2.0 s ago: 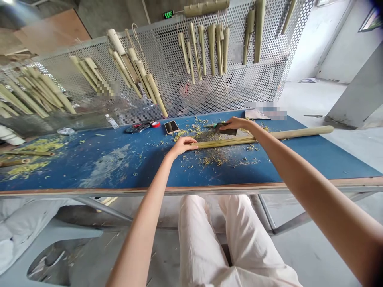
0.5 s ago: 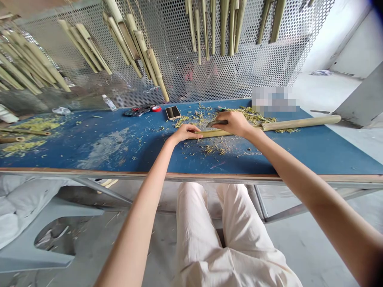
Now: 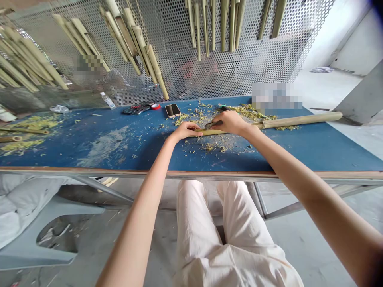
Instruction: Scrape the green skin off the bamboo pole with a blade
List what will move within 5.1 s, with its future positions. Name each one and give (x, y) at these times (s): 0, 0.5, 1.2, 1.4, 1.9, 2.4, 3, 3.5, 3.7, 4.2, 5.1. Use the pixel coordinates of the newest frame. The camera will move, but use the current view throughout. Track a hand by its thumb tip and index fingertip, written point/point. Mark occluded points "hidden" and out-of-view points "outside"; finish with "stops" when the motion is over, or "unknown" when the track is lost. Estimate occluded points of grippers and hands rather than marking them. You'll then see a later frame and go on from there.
flat metal scraper blade: (214, 124) (213, 126) (210, 127) (217, 125) (218, 125) (218, 125) (211, 128) (210, 127) (220, 106) (211, 125) (208, 126)
right hand: (210, 127)/(214, 127) (211, 127)/(213, 128) (210, 126)/(211, 128) (212, 126)/(215, 127) (212, 126)/(216, 126) (213, 126)/(217, 127) (211, 127)/(212, 129) (209, 127)/(210, 128) (219, 111)/(217, 105) (214, 127)/(210, 122) (206, 130)/(207, 130)

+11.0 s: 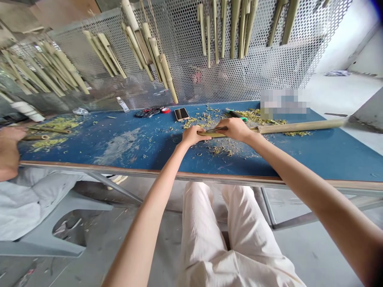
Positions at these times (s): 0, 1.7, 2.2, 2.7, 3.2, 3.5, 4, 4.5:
flat metal scraper blade: (216, 129) (215, 126) (214, 125) (214, 125) (214, 123) (214, 125) (214, 119) (221, 115)
left hand: (211, 138)/(206, 134) (211, 132)/(204, 134) (209, 130)/(201, 132) (208, 129)/(201, 130) (211, 127)/(206, 123) (210, 125)/(207, 128) (209, 124)/(205, 123) (209, 136)/(202, 135)
right hand: (216, 130)/(215, 130) (215, 130)/(220, 129) (215, 129)/(221, 130) (214, 127)/(222, 129) (213, 123)/(216, 124) (215, 119)/(218, 126) (215, 125)/(218, 122) (216, 123)/(219, 120)

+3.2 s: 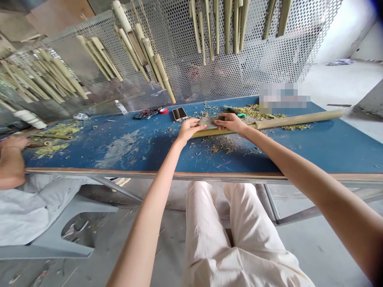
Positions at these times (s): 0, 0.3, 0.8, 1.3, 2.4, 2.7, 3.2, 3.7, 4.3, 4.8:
flat metal scraper blade: (211, 121) (212, 124) (211, 118) (217, 113) (216, 125) (219, 124) (214, 132) (203, 132) (206, 133) (208, 132)
left hand: (208, 125)/(204, 122) (207, 124)/(204, 127) (206, 122)/(202, 122) (207, 135)/(200, 134) (211, 129)/(207, 133) (209, 137)/(204, 129) (198, 136)/(197, 133) stops
right hand: (210, 121)/(214, 123) (212, 118)/(216, 124) (211, 124)/(215, 120) (212, 121)/(216, 118) (214, 129)/(215, 126) (216, 124)/(214, 124) (216, 130)/(213, 131) (207, 132)/(207, 135) (209, 131)/(210, 134) (211, 131)/(211, 134)

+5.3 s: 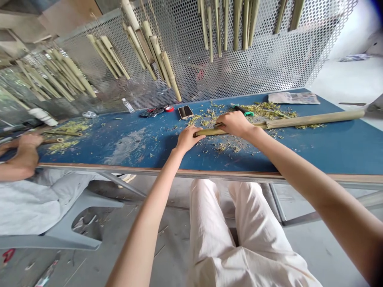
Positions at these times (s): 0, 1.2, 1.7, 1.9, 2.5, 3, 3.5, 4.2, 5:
long bamboo pole: (273, 124) (273, 123) (273, 123) (273, 123) (259, 127) stops
flat metal scraper blade: (219, 125) (214, 125) (214, 128) (216, 127) (223, 124) (219, 127) (217, 127) (219, 128) (211, 131)
left hand: (204, 136)/(203, 130) (205, 135)/(203, 131) (205, 134)/(204, 130) (205, 134)/(203, 130) (193, 139)/(191, 136) (211, 137)/(209, 132) (211, 136)/(209, 133) (212, 137)/(209, 133) (212, 137)/(205, 137)
right hand: (218, 125)/(217, 126) (211, 125)/(210, 127) (212, 128)/(212, 129) (215, 129)/(215, 130) (221, 123)/(220, 125) (214, 128)/(214, 128) (211, 131)/(212, 128) (216, 128)/(217, 129) (212, 131)/(213, 134)

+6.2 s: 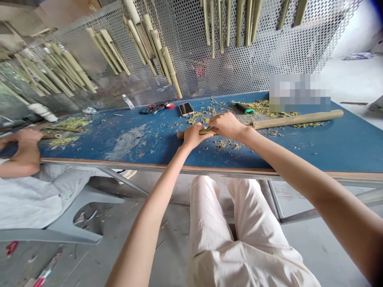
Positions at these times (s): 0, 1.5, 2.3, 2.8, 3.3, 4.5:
flat metal scraper blade: (211, 128) (214, 127) (220, 125) hidden hidden (218, 124)

